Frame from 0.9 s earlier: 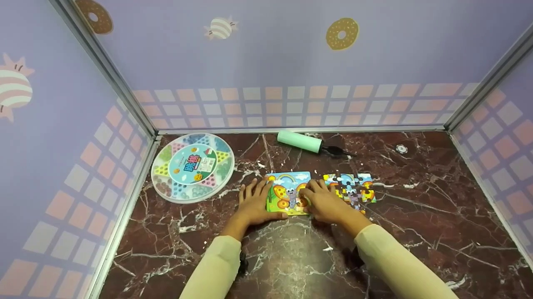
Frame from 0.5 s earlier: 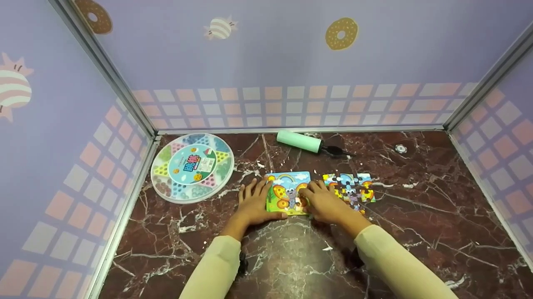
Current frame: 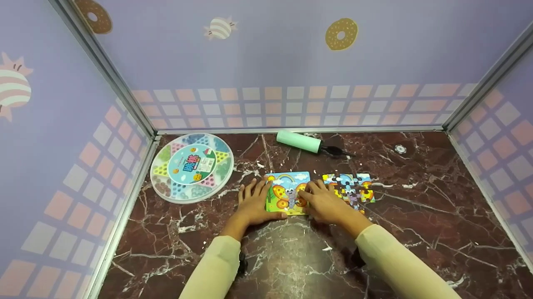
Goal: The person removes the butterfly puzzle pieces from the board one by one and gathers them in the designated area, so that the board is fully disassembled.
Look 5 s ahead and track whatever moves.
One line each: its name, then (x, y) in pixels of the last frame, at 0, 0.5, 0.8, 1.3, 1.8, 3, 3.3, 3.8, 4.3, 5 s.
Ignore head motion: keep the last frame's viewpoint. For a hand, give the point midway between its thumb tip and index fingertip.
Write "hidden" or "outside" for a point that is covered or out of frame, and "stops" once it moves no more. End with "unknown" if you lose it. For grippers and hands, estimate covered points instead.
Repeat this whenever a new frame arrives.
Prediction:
orange butterfly-wing puzzle piece: (303, 202) (303, 202) (303, 202) (304, 202) (311, 202) (366, 207) (374, 209) stops
right hand: (296, 198) (296, 199) (297, 199) (299, 199) (305, 200) (362, 205) (369, 210) stops

